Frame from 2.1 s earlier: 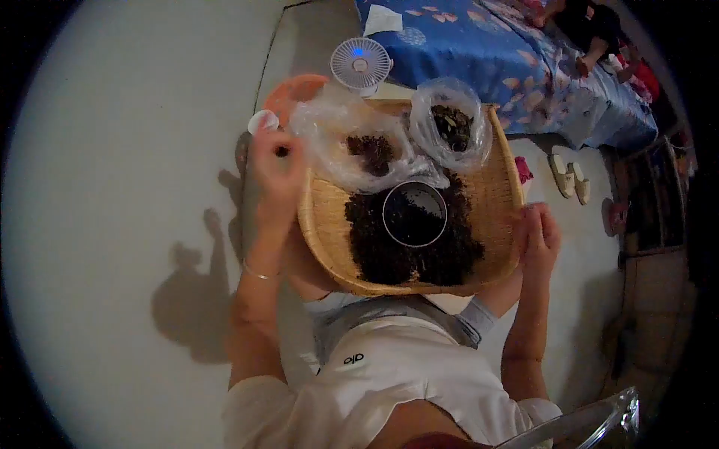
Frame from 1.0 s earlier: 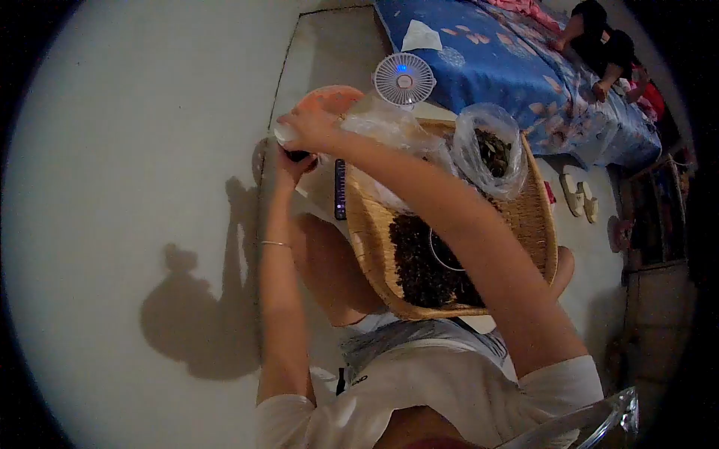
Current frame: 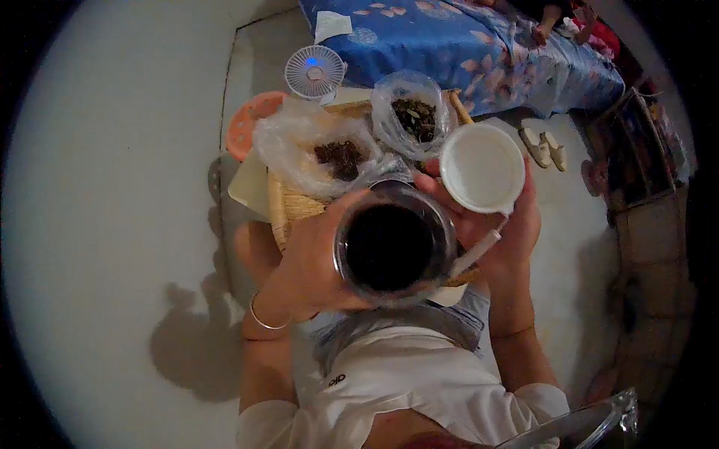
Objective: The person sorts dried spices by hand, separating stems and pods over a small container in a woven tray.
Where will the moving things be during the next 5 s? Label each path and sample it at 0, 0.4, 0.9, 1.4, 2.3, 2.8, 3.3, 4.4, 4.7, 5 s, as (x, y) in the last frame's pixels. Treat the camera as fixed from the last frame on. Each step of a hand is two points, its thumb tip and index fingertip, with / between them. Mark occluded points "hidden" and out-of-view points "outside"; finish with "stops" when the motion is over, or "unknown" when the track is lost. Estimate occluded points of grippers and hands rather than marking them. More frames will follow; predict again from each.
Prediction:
clear plastic drinking cup: (393, 245) (458, 344) (500, 357) (536, 375) (545, 393) (555, 403) (574, 408) (558, 446) outside outside
white cup lid with strap: (482, 168) (519, 212) (540, 227) (545, 230) (546, 232) (552, 230) (563, 224) (598, 239) (604, 253) (579, 230)
left hand: (396, 281)/(376, 193) (434, 296)/(444, 263) (489, 338)/(511, 318) (525, 375)/(545, 374) (538, 375)/(557, 401) (550, 384)/(568, 423) (543, 445)/(598, 385) (552, 409)/outside (543, 417)/outside (551, 443)/outside
right hand: (526, 156)/(459, 139) (546, 207)/(503, 192) (560, 215)/(518, 202) (566, 220)/(522, 202) (564, 221)/(526, 202) (570, 219)/(525, 199) (580, 202)/(529, 180) (600, 200)/(551, 181) (604, 207)/(554, 188) (597, 202)/(541, 168)

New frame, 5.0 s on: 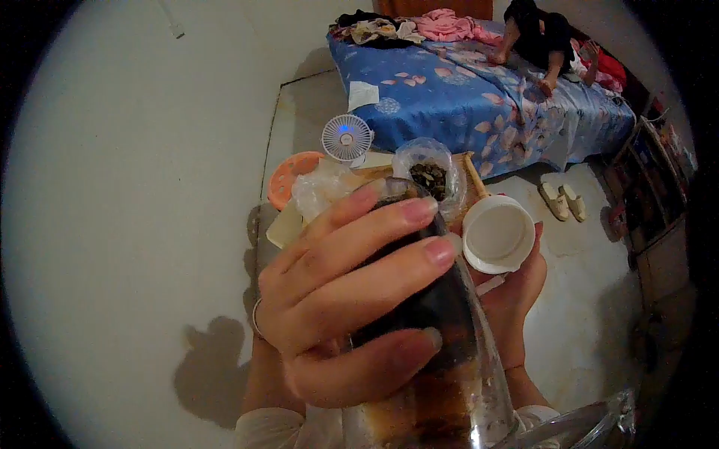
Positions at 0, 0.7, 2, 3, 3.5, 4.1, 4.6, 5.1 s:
clear plastic drinking cup: (420, 321) (429, 324) (401, 337) (391, 326) (409, 326) (290, 247) (247, 205) (269, 209)
white cup lid with strap: (498, 233) (499, 233) (490, 225) (501, 272) (541, 272) (273, 209) (219, 185) (255, 195)
left hand: (431, 339)/(420, 306) (429, 369)/(430, 307) (419, 340)/(419, 280) (417, 318)/(416, 254) (422, 311)/(412, 245) (325, 251)/(289, 203) (259, 205)/(243, 194) (282, 211)/(266, 202)
right hand: (553, 224)/(487, 201) (549, 220)/(500, 216) (533, 211)/(475, 196) (536, 260)/(468, 243) (575, 282)/(523, 238) (291, 241)/(264, 186) (223, 205)/(209, 186) (248, 199)/(244, 184)

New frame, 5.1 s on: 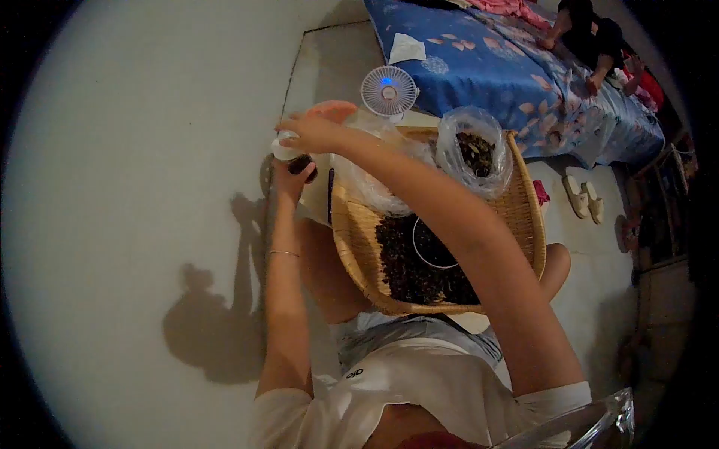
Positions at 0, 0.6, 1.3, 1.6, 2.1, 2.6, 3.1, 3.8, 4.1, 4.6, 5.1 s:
clear plastic drinking cup: (297, 162) (299, 169) (313, 173) stops
white cup lid with strap: (285, 145) (286, 156) (300, 157) stops
dried spice sprig with pods: hidden hidden hidden hidden hidden (503, 233) (516, 226) (486, 208) (481, 199) (476, 202) (475, 200)
left hand: (312, 165)/(294, 153) (314, 173)/(303, 158) (284, 204)/(278, 199) (276, 238)/(286, 246) (428, 282)/(441, 253) (371, 358)/(385, 347) (407, 331)/(418, 309) (490, 211)/(497, 192) (480, 197)/(483, 189) (475, 193)/(476, 194) (473, 192)/(477, 189)
right hand: (277, 150)/(272, 131) (292, 170)/(277, 153) (339, 135)/(327, 128) (487, 188)/(491, 190) (495, 249)/(489, 237) (505, 241)/(503, 235) (521, 226)/(514, 223) (487, 202)/(477, 195) (484, 200)/(475, 193) stops

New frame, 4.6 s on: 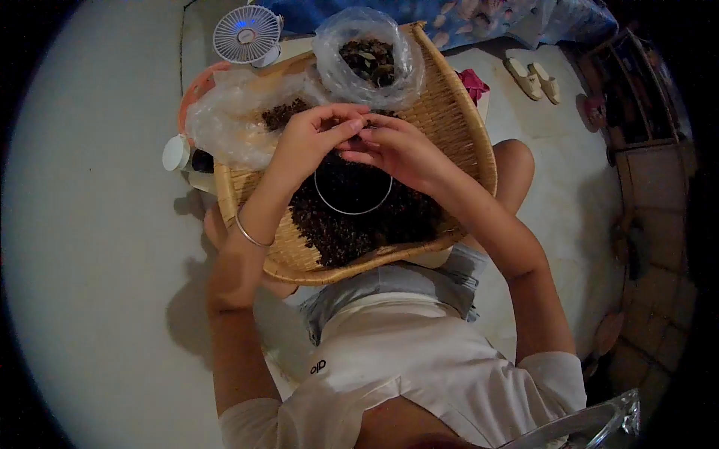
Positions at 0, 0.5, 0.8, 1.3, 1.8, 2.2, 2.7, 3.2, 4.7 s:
dried spice sprig with pods: (362, 132) (359, 131) (356, 128) (351, 124) (342, 118) (333, 116) (337, 131) (340, 149) (337, 146)
small dried leaf: hidden hidden hidden (360, 133) (360, 126) (362, 46) hidden hidden hidden
left hand: (355, 122)/(361, 120) (351, 121)/(360, 113) (348, 117)/(356, 112) (341, 110)/(346, 109) (327, 101)/(338, 102) (319, 103)/(334, 104) (325, 119)/(339, 118) (331, 132)/(339, 135) (331, 130)/(338, 133)
right hand: (366, 129)/(349, 122) (373, 123)/(351, 124) (374, 120)/(349, 123) (370, 129)/(352, 135) (371, 127)/(362, 134) (371, 45)/(368, 52) (351, 116)/(351, 116) (356, 139)/(351, 147) (355, 145)/(343, 145)

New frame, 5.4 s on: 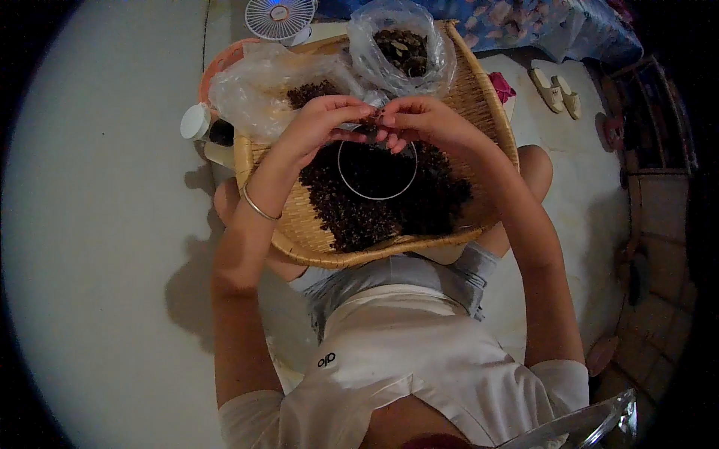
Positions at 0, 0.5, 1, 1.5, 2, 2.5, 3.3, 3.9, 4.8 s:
right hand: (389, 118)/(382, 126) (389, 118)/(382, 126) (384, 133)/(379, 133) (383, 124)/(380, 129) (384, 124)/(376, 128) (384, 119)/(379, 126) (386, 117)/(380, 126) (388, 114)/(380, 121) (382, 124)/(379, 129)

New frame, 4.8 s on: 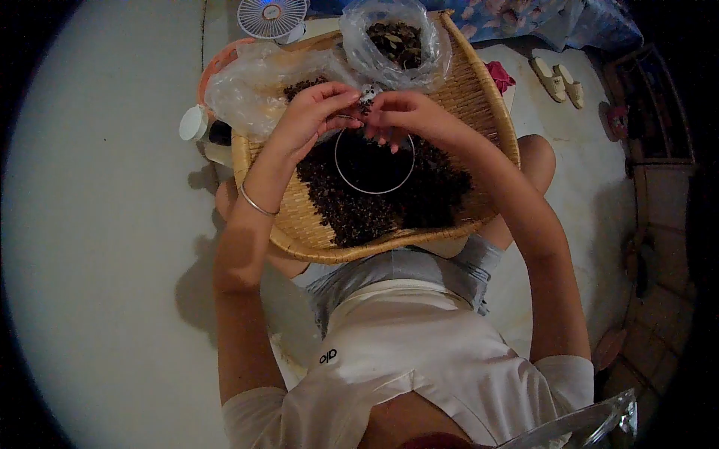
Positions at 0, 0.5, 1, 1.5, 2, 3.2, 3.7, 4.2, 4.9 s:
right hand: (375, 117)/(372, 123) (376, 114)/(372, 119) (372, 114)/(368, 115) (374, 106)/(371, 110) (376, 101)/(375, 110) (376, 108)/(375, 113) (378, 108)/(378, 105) (381, 105)/(376, 108) (385, 113)/(380, 117)

